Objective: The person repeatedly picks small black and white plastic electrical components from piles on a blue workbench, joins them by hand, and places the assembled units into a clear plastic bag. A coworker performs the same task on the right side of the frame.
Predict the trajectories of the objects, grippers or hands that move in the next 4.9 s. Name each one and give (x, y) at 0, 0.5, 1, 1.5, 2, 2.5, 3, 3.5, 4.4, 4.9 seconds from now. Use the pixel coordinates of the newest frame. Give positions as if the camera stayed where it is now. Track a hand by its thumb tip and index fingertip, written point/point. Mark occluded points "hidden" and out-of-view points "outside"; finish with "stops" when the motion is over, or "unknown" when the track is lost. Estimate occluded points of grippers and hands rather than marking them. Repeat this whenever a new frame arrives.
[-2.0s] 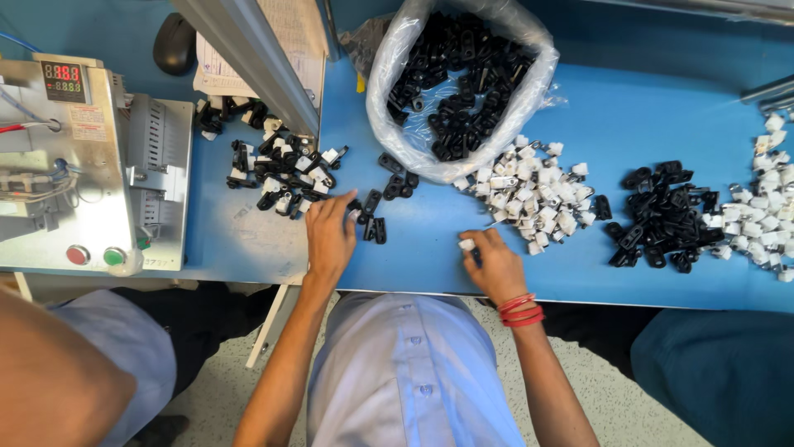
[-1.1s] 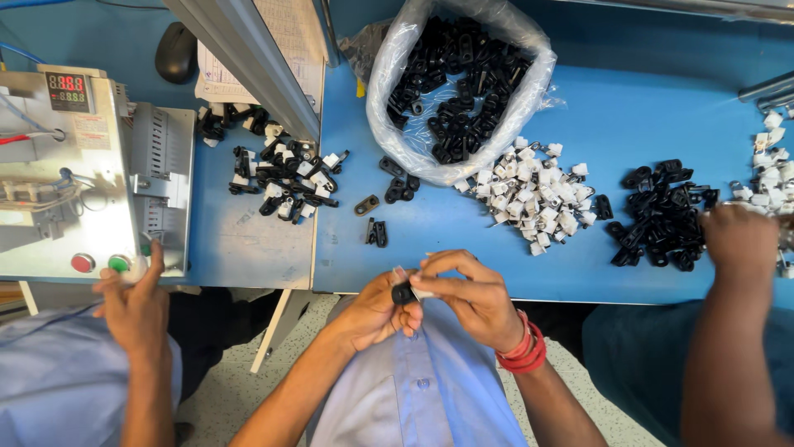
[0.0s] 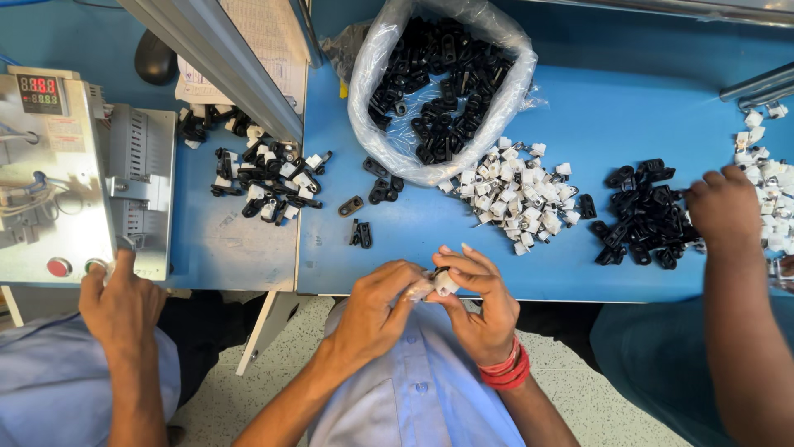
black plastic housing: (438, 276) (439, 272) (449, 273) (436, 283) (448, 265) (446, 256) (232, 188) hidden hidden hidden
white plastic insert: (445, 283) (448, 277) (462, 285) (438, 296) (450, 283) (448, 255) (235, 182) hidden hidden hidden
black plastic housing: (351, 206) (351, 206) (351, 206) (351, 206) (351, 206) (351, 206) (351, 206) (356, 208) (426, 271) (431, 299)
white plastic insert: hidden hidden hidden hidden hidden hidden hidden (500, 221) (430, 262) (428, 287)
white plastic insert: hidden hidden hidden hidden hidden hidden hidden (468, 215) (388, 222) (388, 222)
left hand: (416, 287)/(419, 286) (413, 273)/(422, 271) (412, 277)/(428, 278) (413, 272)/(424, 269) (434, 275)/(443, 261) (426, 261)/(435, 241) (245, 203)/(226, 186) (364, 213)/(360, 185) (406, 273)/(417, 244) (413, 294)/(406, 283)
right hand: (430, 291)/(455, 276) (432, 284)/(457, 255) (441, 283)/(478, 273) (419, 316)/(437, 284) (426, 304)/(456, 271) (445, 264)/(448, 238) (489, 229)/(505, 210) (501, 229)/(502, 219) (437, 267)/(429, 253) (440, 290)/(429, 271)

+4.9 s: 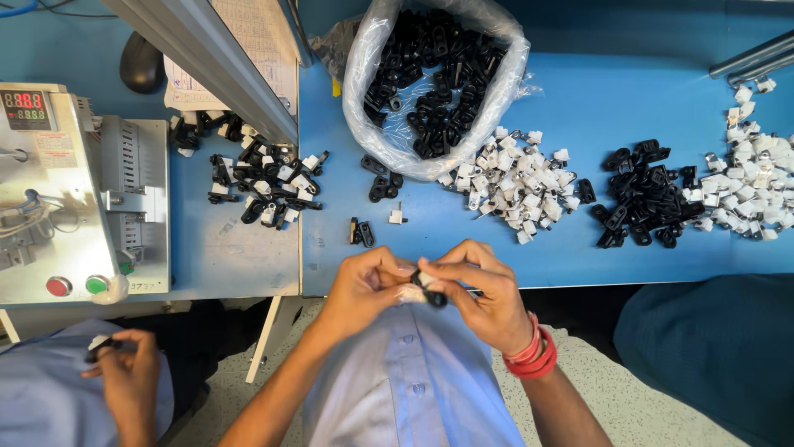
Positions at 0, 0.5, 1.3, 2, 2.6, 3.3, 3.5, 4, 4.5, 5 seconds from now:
black plastic housing: (431, 292) (421, 311) (416, 285) (424, 283) (422, 294) (400, 263) (402, 266) (429, 261) (413, 259) (397, 294)
white plastic insert: (428, 281) (426, 303) (420, 278) (423, 275) (426, 286) (416, 271) (427, 272) (443, 274) (427, 273) (407, 311)
left hand: (413, 288)/(406, 278) (406, 317)/(403, 294) (403, 295)/(397, 273) (406, 291)/(401, 269) (411, 301)/(405, 277) (388, 276)/(396, 271) (389, 275)/(404, 269) (399, 270)/(408, 265) (392, 258)/(399, 264) (389, 270)/(398, 280)
right hand: (440, 284)/(428, 265) (570, 235)/(569, 219) (658, 145)/(653, 149) (756, 273)/(762, 271) (500, 315)/(490, 250) (400, 287)/(417, 260) (403, 283)/(432, 260) (421, 274)/(450, 267) (405, 278)/(433, 273) (391, 330)/(413, 295)

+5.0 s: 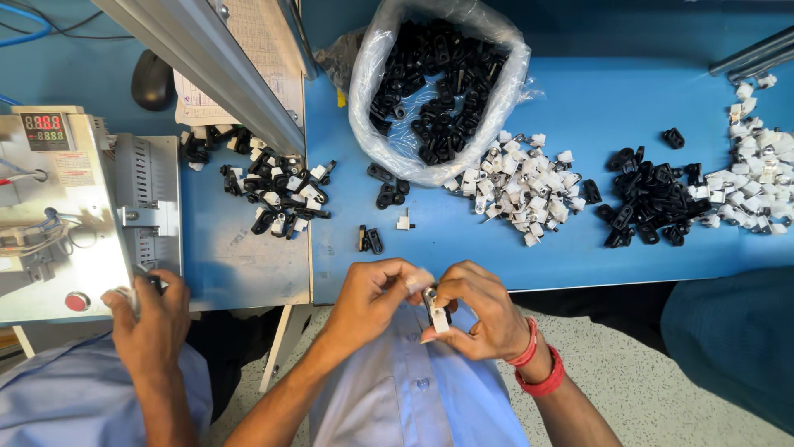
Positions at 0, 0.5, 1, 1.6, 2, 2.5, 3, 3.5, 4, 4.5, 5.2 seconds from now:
black plastic housing: (431, 302) (459, 287) (471, 268) (354, 235) (269, 211) (269, 211) (269, 211) (269, 211) (269, 211) (269, 211) hidden
white plastic insert: (439, 318) (466, 305) (476, 285) (351, 245) (262, 217) (262, 217) (262, 217) (262, 217) (262, 217) (262, 217) hidden
black plastic housing: (362, 238) (362, 238) (362, 238) (362, 238) (364, 238) (422, 261) (432, 260) (436, 291) (458, 257) (481, 265) (489, 261)
white plastic insert: hidden hidden hidden hidden (475, 218) (456, 252) (461, 257) (460, 285) (475, 255) (495, 269) (510, 271)
left hand: (415, 277)/(423, 286) (427, 288)/(441, 272) (433, 285)/(441, 259) (283, 217)/(267, 188) (361, 255)/(357, 223) (404, 276)/(399, 237) (416, 270)/(412, 250) (416, 285)/(427, 288) (435, 279)/(430, 265) (437, 280)/(447, 271) (438, 274)/(446, 271)
right hand: (423, 337)/(444, 301) (445, 329)/(465, 290) (444, 314)/(468, 272) (502, 210)/(501, 186) (473, 220)/(470, 208) (438, 255)/(432, 240) (444, 266)/(435, 246) (453, 293)/(442, 287) (457, 269)/(455, 243) (460, 286)/(484, 271) (472, 274)/(490, 264)

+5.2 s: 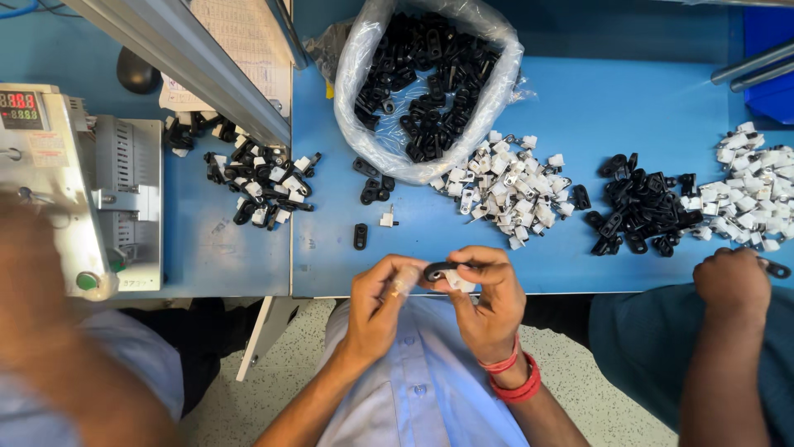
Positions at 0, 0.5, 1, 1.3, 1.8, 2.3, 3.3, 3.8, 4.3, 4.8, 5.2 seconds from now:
black plastic housing: (442, 269) (431, 286) (435, 274) (440, 267) (396, 265) (346, 258) (223, 241) (223, 241) (223, 241) hidden hidden
white plastic insert: (459, 281) (440, 298) (442, 289) (446, 287) (405, 261) (226, 235) (226, 235) (226, 235) (226, 235) hidden hidden
black plastic housing: (360, 236) (360, 236) (360, 236) (360, 236) (360, 236) (360, 236) (411, 308) (432, 272) (445, 281) (440, 285) (421, 295)
white plastic insert: (387, 220) (387, 220) (387, 220) (387, 220) (387, 220) (410, 210) (432, 305) (442, 274) (451, 287) (455, 296) (433, 316)
left hand: (414, 277)/(423, 274) (406, 276)/(418, 275) (412, 280)/(422, 267) (422, 282)/(427, 263) (385, 276)/(383, 248) (311, 228)/(281, 202) (402, 283)/(421, 295) (417, 285)/(416, 260) (419, 280)/(424, 276) (415, 275)/(426, 283) (418, 287)/(418, 285)
right hand: (447, 278)/(464, 268) (426, 322)/(437, 289) (426, 309)/(441, 277) (426, 294)/(446, 273) (421, 284)/(417, 245) (416, 238)/(401, 217) (440, 301)/(425, 291) (437, 280)/(436, 250) (437, 291)/(461, 279) (445, 286)/(461, 281) (412, 333)/(433, 298)

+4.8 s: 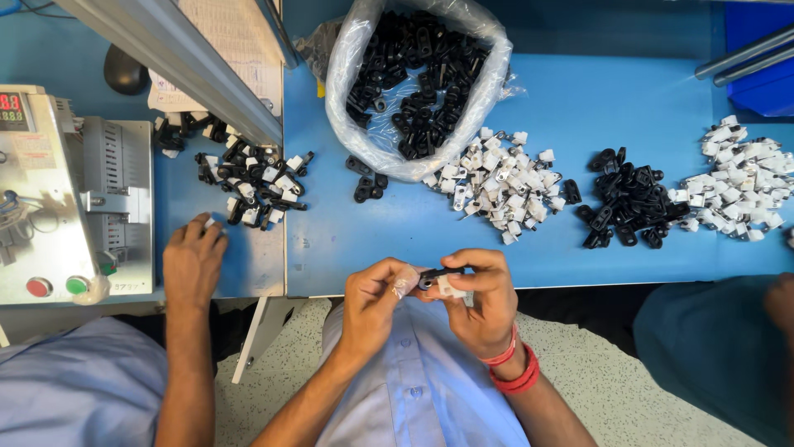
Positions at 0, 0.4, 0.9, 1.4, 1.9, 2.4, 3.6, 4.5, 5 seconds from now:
black plastic housing: (438, 274) (417, 286) (426, 285) (439, 277) (263, 205) (210, 239) (210, 239) (210, 239) hidden
white plastic insert: (453, 287) (430, 309) (437, 308) (443, 295) (264, 187) (210, 236) (210, 236) (210, 236) hidden
black plastic housing: (359, 166) (359, 166) (359, 166) (359, 166) (359, 166) (360, 184) (420, 258) (423, 269) (437, 291)
white plastic insert: hidden hidden hidden hidden hidden hidden (430, 251) (431, 266) (445, 296)
left hand: (411, 272)/(422, 279) (415, 283)/(415, 281) (419, 288)/(427, 277) (417, 287)/(427, 266) (267, 216)/(253, 190) (358, 192)/(346, 164) (411, 271)/(412, 240) (412, 282)/(408, 268) (425, 297)/(428, 294)
right hand: (442, 281)/(457, 275) (410, 328)/(430, 293) (419, 328)/(443, 293) (426, 316)/(448, 279) (433, 267)/(440, 236) (444, 217)/(449, 196) (433, 263)/(444, 234) (439, 272)/(429, 246) (432, 307)/(452, 287)

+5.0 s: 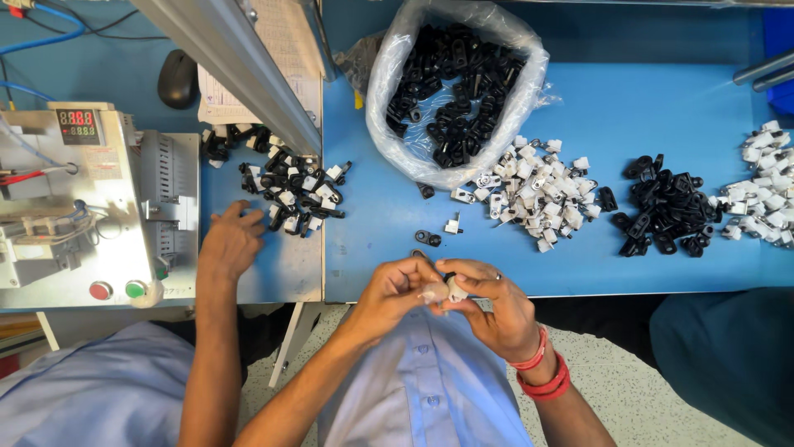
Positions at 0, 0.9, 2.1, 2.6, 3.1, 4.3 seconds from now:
black plastic housing: (449, 283) (496, 265) (365, 265) hidden hidden hidden
white plastic insert: (457, 289) (502, 267) (392, 271) hidden hidden hidden
black plastic housing: (426, 190) (426, 190) (426, 190) (426, 190) (472, 207) (480, 248)
white plastic insert: (453, 226) (453, 226) (453, 226) (475, 226) (517, 238) (488, 253)
left hand: (437, 290)/(440, 288) (463, 273)/(468, 267) (368, 277)/(381, 255) (312, 219)/(291, 199) (464, 212)/(471, 199) (460, 263)/(460, 247)
right hand: (444, 299)/(464, 280) (490, 270)/(508, 258) (389, 280)/(388, 255) (483, 235)/(472, 221) (520, 247)/(523, 233) (486, 260)/(496, 232)

